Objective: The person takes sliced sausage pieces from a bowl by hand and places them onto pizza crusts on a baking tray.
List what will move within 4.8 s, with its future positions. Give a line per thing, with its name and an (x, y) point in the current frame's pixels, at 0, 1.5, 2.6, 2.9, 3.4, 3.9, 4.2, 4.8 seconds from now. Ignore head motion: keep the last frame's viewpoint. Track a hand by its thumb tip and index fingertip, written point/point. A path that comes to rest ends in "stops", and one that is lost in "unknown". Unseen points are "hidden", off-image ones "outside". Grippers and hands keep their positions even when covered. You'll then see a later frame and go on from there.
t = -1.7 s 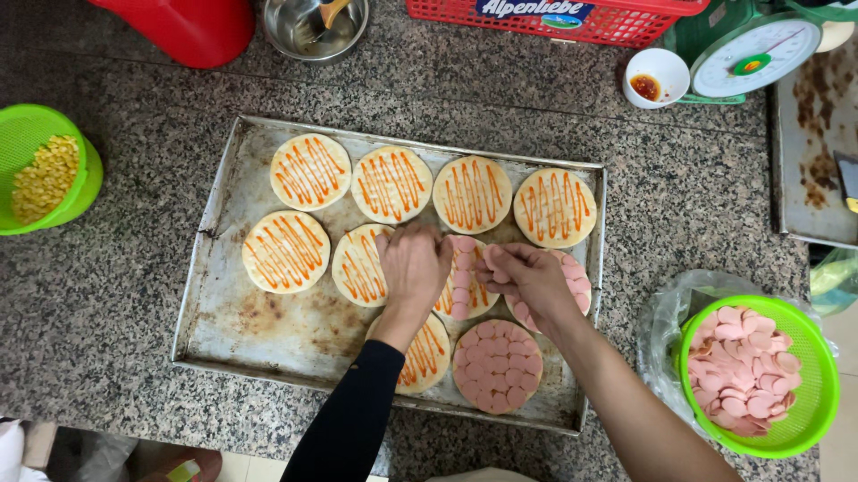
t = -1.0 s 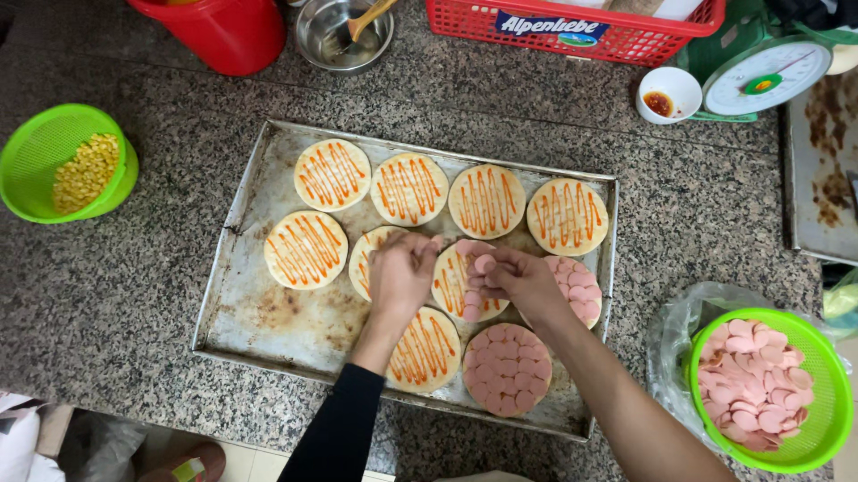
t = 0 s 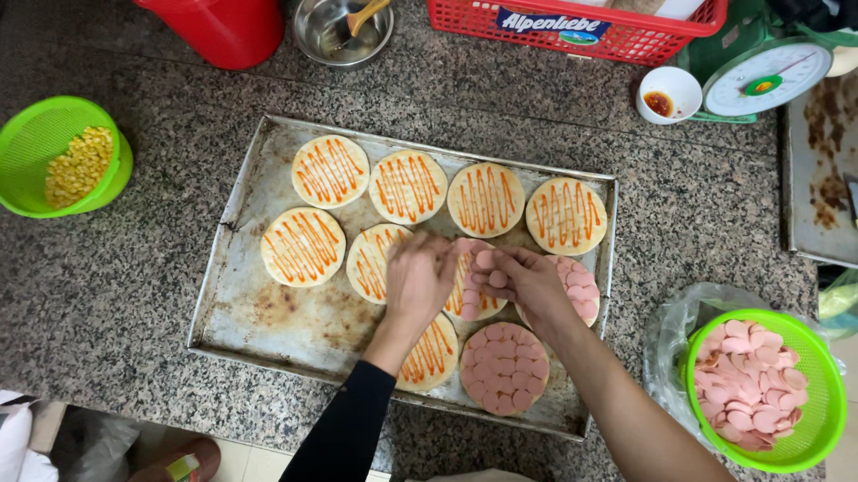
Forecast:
handful of pink sausage slices: (489, 266) (482, 267) (478, 267) (475, 269) (456, 278) (441, 290) (438, 289) (436, 280)
left hand: (455, 248)/(450, 254) (436, 263)/(425, 270) (433, 278)/(426, 284) (437, 276)/(426, 283) (444, 281)/(444, 282) (440, 296)/(439, 296) (439, 292)/(433, 294) (472, 284)/(458, 294)
right hand: (501, 252)/(487, 255) (485, 259)/(476, 255) (484, 259)/(484, 253) (486, 258)/(478, 254) (473, 267)/(464, 265) (495, 254)/(483, 257) (494, 257)/(481, 259) (585, 271)/(571, 262)

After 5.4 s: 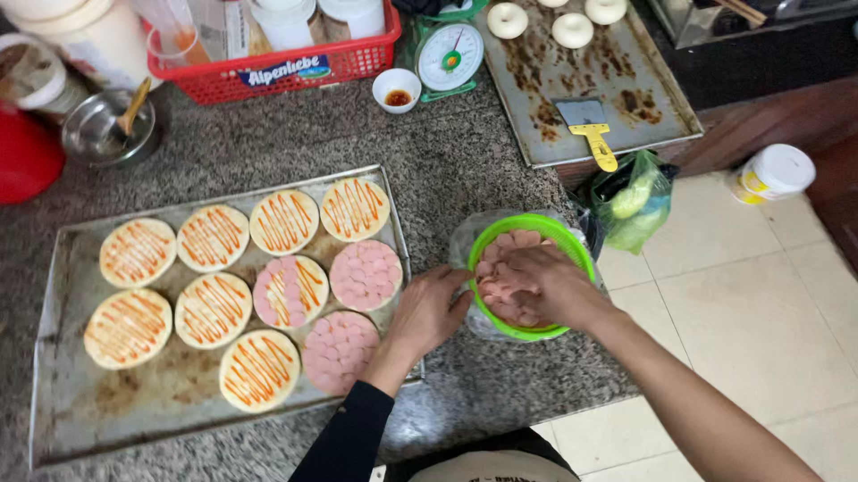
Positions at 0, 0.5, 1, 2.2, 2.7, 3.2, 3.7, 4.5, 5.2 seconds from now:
handful of pink sausage slices: hidden hidden (537, 264) (464, 276) (348, 312) (305, 305) (318, 288) (299, 291) (324, 268)
left hand: (469, 295)/(469, 276) (497, 310)/(490, 285) (503, 308)/(496, 289) (457, 280)/(451, 282) (318, 335)/(325, 315) (244, 318)/(244, 315) (274, 328)/(271, 333) (264, 298)/(259, 295) (271, 281)/(270, 278)
right hand: (514, 301)/(502, 268) (516, 291)/(506, 271) (537, 265)/(534, 254) (473, 261)/(460, 262) (352, 308)/(343, 307) (304, 297)/(301, 299) (318, 282)/(318, 283) (299, 285)/(300, 284) (318, 262)/(318, 260)

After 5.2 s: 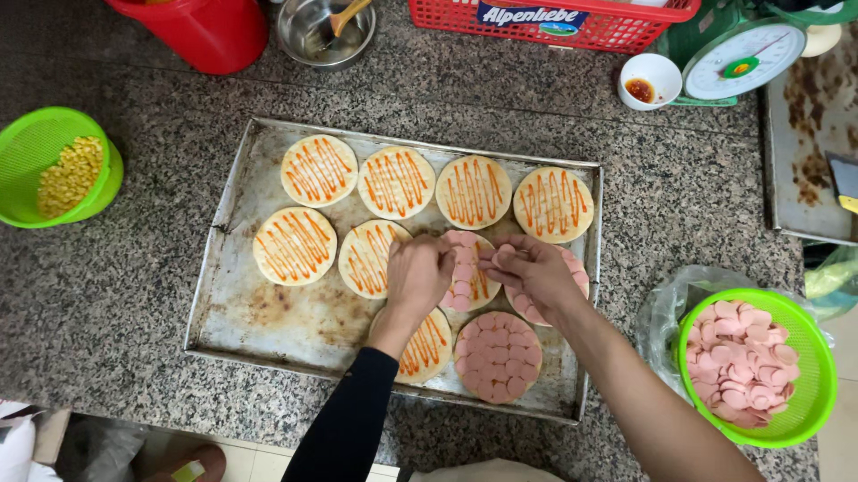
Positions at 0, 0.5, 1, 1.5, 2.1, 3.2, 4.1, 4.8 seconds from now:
handful of pink sausage slices: (503, 256) (489, 255) (467, 264) (474, 268) (496, 260) (492, 270) (465, 270) (485, 263)
left hand: (451, 254)/(449, 249) (447, 246)/(437, 255) (462, 261)/(458, 252) (463, 273)/(467, 263) (447, 266)/(442, 268) (436, 276)/(437, 274) (460, 271)/(455, 264) (439, 256)/(430, 263)
right hand: (502, 250)/(495, 243) (499, 244)/(485, 249) (480, 259)/(468, 256) (482, 256)/(475, 258) (500, 251)/(493, 253) (494, 262)/(483, 256) (480, 263)/(468, 266) (498, 250)/(482, 239)

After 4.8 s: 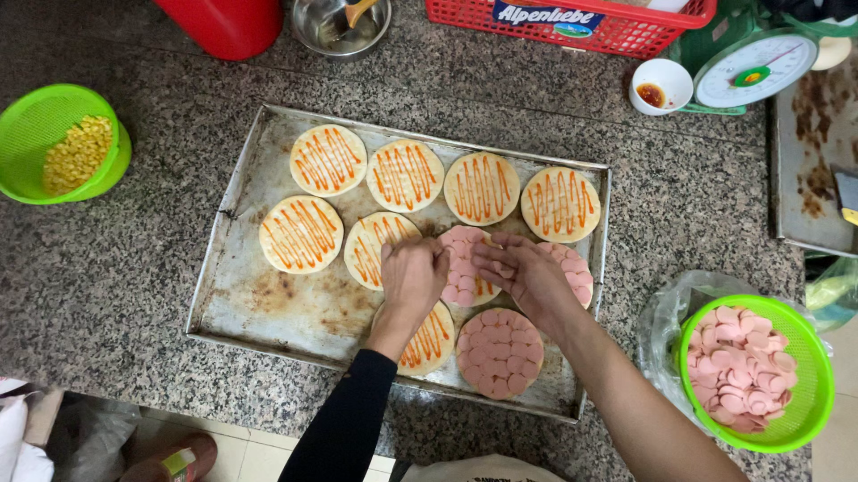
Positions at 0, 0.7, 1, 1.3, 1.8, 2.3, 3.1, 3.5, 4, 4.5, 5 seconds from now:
handful of pink sausage slices: (493, 261) (481, 270) (488, 263) (482, 265) (480, 262) (483, 264) (457, 255) (458, 254) (452, 255) stops
left hand: (447, 253)/(438, 259) (478, 279)/(480, 277) (425, 261)/(428, 259) (441, 278)/(446, 280) (445, 265)/(443, 260) (474, 272)/(474, 258) (459, 257)/(459, 256) (455, 250)/(456, 239) (520, 273)/(525, 263) (702, 364)/(704, 351) (734, 395)/(733, 377)
right hand: (507, 248)/(492, 237) (494, 238)/(469, 240) (491, 256)/(476, 248) (493, 269)/(478, 252) (492, 264)/(484, 254) (501, 241)/(490, 227) (519, 241)/(504, 237) (524, 244)/(507, 239) (694, 284)/(679, 273) (759, 384)/(760, 352) (731, 374)/(721, 355)

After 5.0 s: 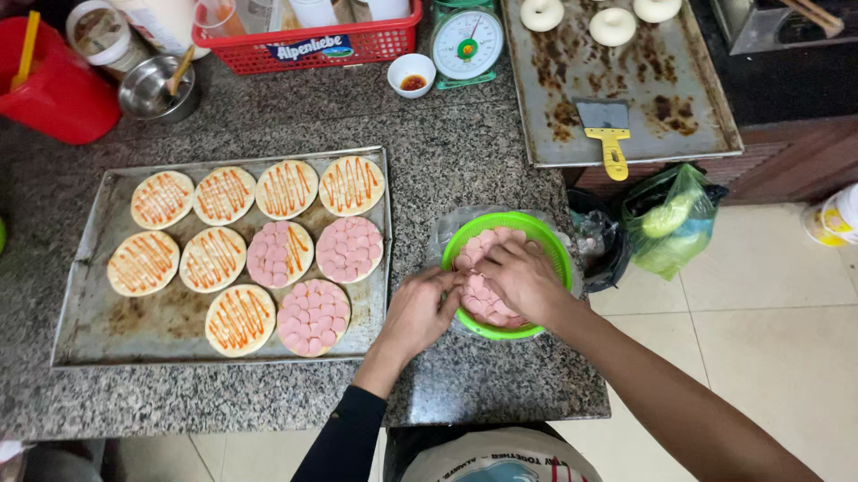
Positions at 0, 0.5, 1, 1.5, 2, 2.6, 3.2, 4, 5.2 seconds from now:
handful of pink sausage slices: hidden (521, 247) (470, 245) (361, 256) (325, 238) (316, 237) (322, 219) (327, 227) (329, 227)
left hand: (456, 292)/(461, 280) (464, 291)/(469, 279) (441, 264)/(442, 247) (332, 259)/(331, 245) (273, 239)/(273, 245) (269, 246)/(274, 222) (277, 222)/(280, 221) (284, 219)/(276, 224) (262, 226)/(264, 221)
right hand: (491, 285)/(481, 272) (524, 243)/(515, 245) (482, 236)/(468, 239) (362, 240)/(353, 246) (327, 225)/(319, 226) (309, 233)/(312, 233) (320, 211)/(320, 220) (326, 216)/(323, 222) (325, 222)/(324, 224)

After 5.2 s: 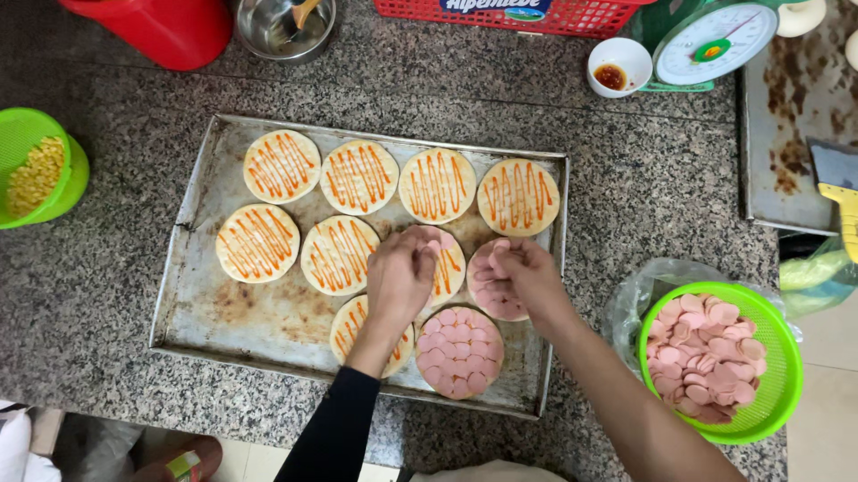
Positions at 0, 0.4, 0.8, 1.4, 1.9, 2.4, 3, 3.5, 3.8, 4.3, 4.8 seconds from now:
handful of pink sausage slices: (499, 256) (501, 256) (492, 258) (475, 270) (496, 268) (493, 267) (499, 273) (502, 274) (496, 276) (441, 269) (426, 275)
left hand: (429, 248)/(428, 240) (453, 250)/(446, 256) (453, 255)/(443, 259) (460, 258)/(457, 262) (456, 268)/(452, 262) (453, 267)/(447, 257) (429, 270)/(426, 273) (446, 281)/(438, 278) (445, 276)/(435, 256) (431, 275)/(432, 267) (433, 293)/(425, 282)
right hand: (498, 251)/(489, 249) (501, 250)/(493, 252) (496, 254)/(490, 251) (476, 273)/(472, 260) (494, 263)/(491, 257) (494, 263)/(488, 258) (496, 268)/(487, 249) (499, 269)/(491, 257) (499, 256)/(487, 251) (486, 254)/(467, 259) (492, 255)/(476, 260)

